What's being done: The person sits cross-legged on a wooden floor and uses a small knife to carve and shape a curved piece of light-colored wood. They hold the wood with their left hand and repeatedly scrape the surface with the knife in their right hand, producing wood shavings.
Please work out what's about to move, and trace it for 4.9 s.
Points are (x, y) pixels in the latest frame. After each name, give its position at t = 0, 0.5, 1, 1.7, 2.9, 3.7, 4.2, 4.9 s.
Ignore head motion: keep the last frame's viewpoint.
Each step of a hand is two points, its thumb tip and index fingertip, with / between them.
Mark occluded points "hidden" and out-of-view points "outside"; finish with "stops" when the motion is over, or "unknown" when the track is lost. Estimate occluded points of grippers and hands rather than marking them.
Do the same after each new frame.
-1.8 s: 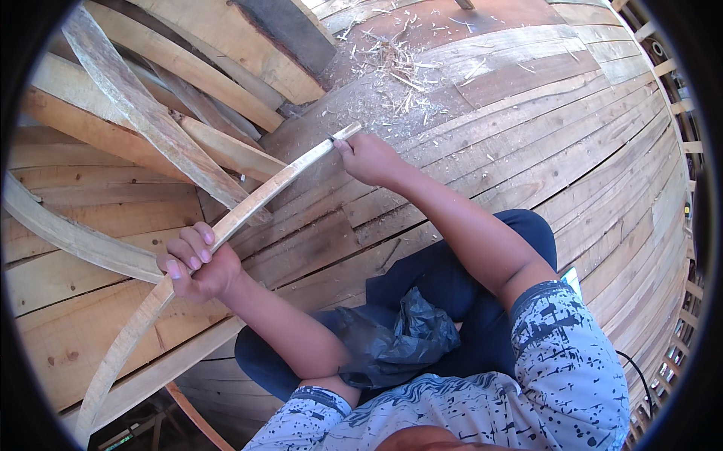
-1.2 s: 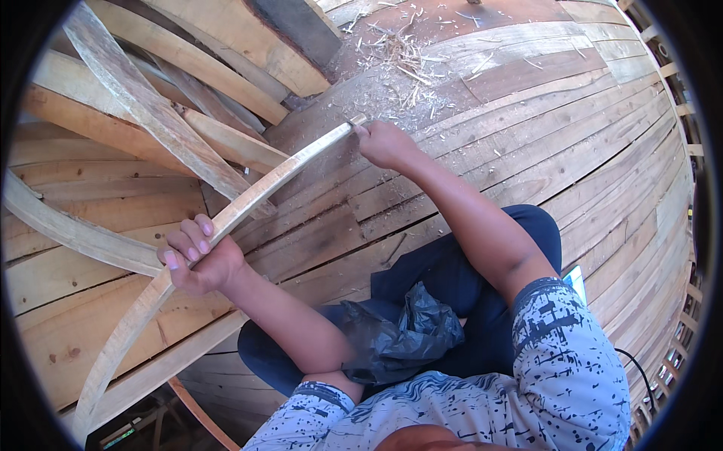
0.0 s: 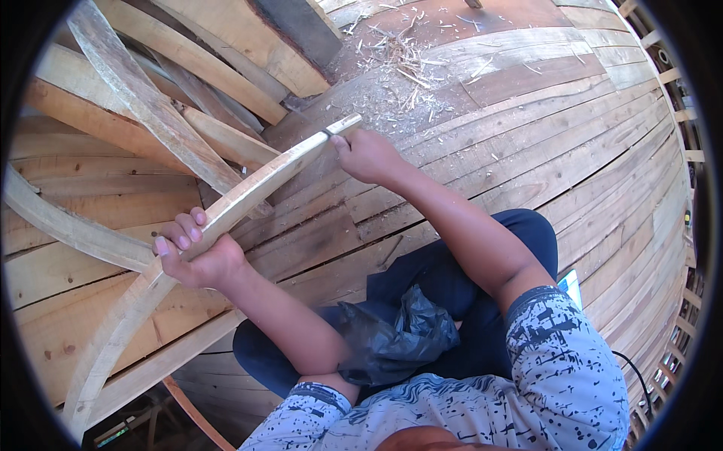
small carving knife: (329, 133) (323, 136) (346, 121) (349, 122) (337, 128) (344, 125) (329, 130) (360, 117)
right hand: (338, 139)/(353, 150) (333, 141)/(348, 154) (345, 132)/(359, 145) (353, 127)/(365, 141) (351, 129)/(367, 147) (349, 130)/(361, 144) (339, 133)/(355, 152) (366, 120)/(378, 135)

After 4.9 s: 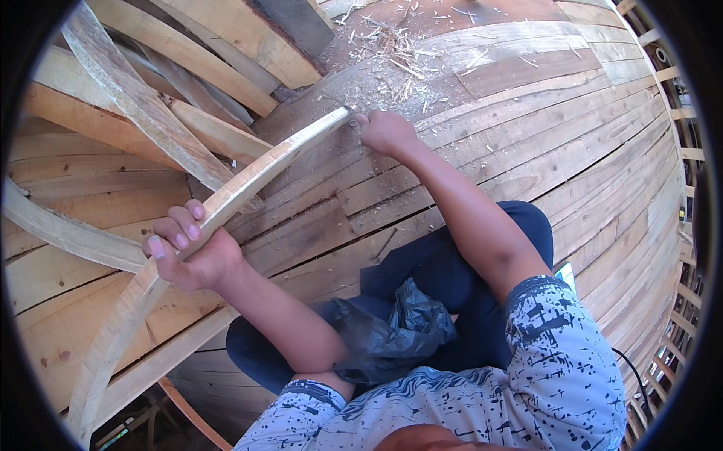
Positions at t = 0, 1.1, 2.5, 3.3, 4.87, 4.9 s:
curved light wood piece: (219, 207) (219, 211) (230, 218) (227, 222) (234, 230) (233, 230)
small carving knife: (352, 112) (315, 127) (331, 132) (304, 148) (305, 155) (309, 152)
left hand: (153, 241)/(164, 248) (154, 255)/(169, 262) (186, 285)/(196, 285) (180, 278)/(190, 281) (185, 298)/(193, 294) (184, 300)/(193, 296)
right hand: (358, 115)/(370, 129) (332, 133)/(344, 148) (341, 139)/(362, 154) (327, 145)/(348, 158) (327, 149)/(349, 165) (325, 151)/(347, 166)

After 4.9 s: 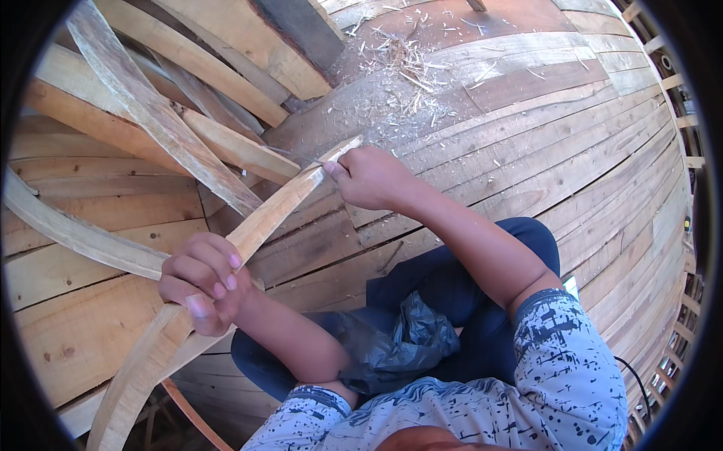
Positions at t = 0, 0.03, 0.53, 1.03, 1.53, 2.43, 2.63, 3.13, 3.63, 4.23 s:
curved light wood piece: (246, 237) (246, 236) (237, 240) (230, 239) (227, 236) (212, 237) (213, 238) (212, 235) (223, 220) (238, 213)
small carving knife: (317, 162) (321, 159) (327, 159) (336, 152) (339, 149) (332, 149) (344, 143) (372, 136) (359, 122) (351, 128)
left hand: (196, 302)/(203, 298) (195, 303)/(202, 299) (185, 303)/(193, 299) (172, 295)/(184, 293) (161, 283)/(176, 286) (143, 260)/(164, 267) (145, 256)/(163, 265) (145, 266)/(168, 273) (163, 252)/(178, 263) (186, 248)/(196, 254)
right hand: (340, 157)/(360, 174) (338, 159)/(359, 174) (336, 161)/(358, 174) (346, 155)/(364, 166) (355, 147)/(373, 160) (348, 156)/(363, 169) (357, 152)/(370, 166) (383, 152)/(388, 155) (375, 128)/(388, 138) (356, 130)/(366, 148)

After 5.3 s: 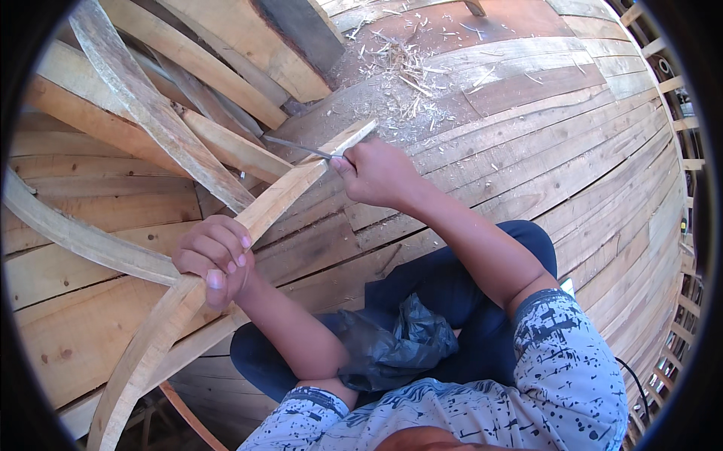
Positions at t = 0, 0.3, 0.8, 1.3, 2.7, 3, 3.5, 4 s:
small carving knife: (322, 154) (325, 153) (322, 153) (327, 154) (350, 138) (326, 151) (343, 143) (356, 131)
left hand: (215, 271)/(216, 271) (230, 278)/(223, 278) (229, 275)/(221, 275) (226, 274)/(222, 275) (228, 273)/(223, 274) (225, 275)/(221, 276) (229, 273)/(223, 275) (223, 271)/(222, 273)
right hand: (338, 159)/(357, 171) (342, 154)/(362, 169) (336, 158)/(354, 171) (342, 160)/(361, 169) (359, 142)/(376, 158) (337, 154)/(354, 169) (353, 146)/(368, 157) (361, 132)/(380, 148)

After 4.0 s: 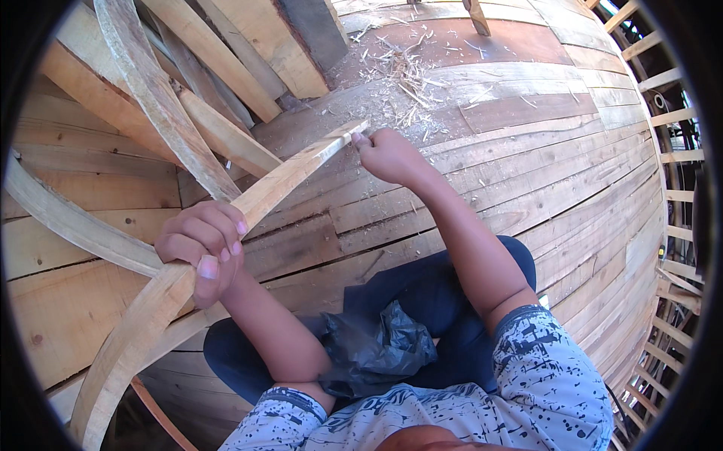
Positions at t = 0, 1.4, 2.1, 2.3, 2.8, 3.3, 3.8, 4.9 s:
curved light wood piece: (249, 209) (248, 218) (251, 219) (254, 217) (249, 217) (250, 216) (238, 197) (217, 210)
small carving knife: (351, 135) (330, 157) (335, 152) (353, 141) (352, 137) (362, 136) (393, 112) (344, 131)
left hand: (210, 265)/(208, 267) (217, 278)/(208, 279) (219, 277)/(209, 279) (222, 274)/(210, 274) (218, 275)/(207, 274) (214, 272)/(207, 272) (183, 229)/(197, 241) (151, 279)/(139, 229)
right hand: (357, 137)/(373, 155) (354, 143)/(362, 165) (362, 139)/(371, 160) (369, 140)/(377, 158) (369, 135)/(377, 155) (379, 138)/(387, 151) (398, 113)/(406, 137) (353, 131)/(367, 159)

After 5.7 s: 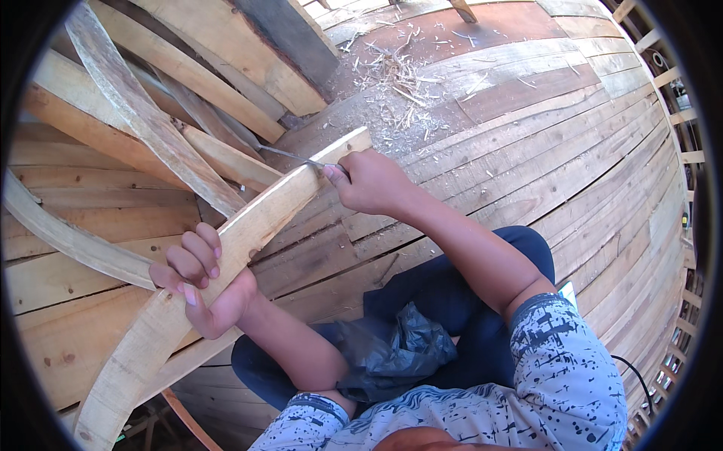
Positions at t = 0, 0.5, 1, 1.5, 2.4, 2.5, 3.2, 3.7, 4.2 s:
curved light wood piece: (235, 240) (241, 235) (243, 236) (244, 238) (207, 241) (222, 236) (229, 243) (243, 250) (237, 250)
small carving knife: (314, 165) (341, 144) (352, 139) (355, 136) (336, 146) (366, 135) (330, 157) (333, 162) (327, 170)
left hand: (188, 286)/(184, 285) (202, 291)/(188, 287) (205, 293)/(189, 287) (211, 300)/(192, 292) (142, 293)/(144, 246) (152, 285)/(166, 266) (155, 290)/(180, 293) (191, 317)/(204, 313) (184, 315)/(194, 304)
right hand: (332, 161)/(353, 178) (347, 149)/(367, 167) (356, 139)/(373, 161) (357, 145)/(374, 162) (349, 146)/(366, 168) (373, 134)/(386, 156) (341, 161)/(359, 177) (349, 164)/(367, 176) (338, 177)/(357, 191)

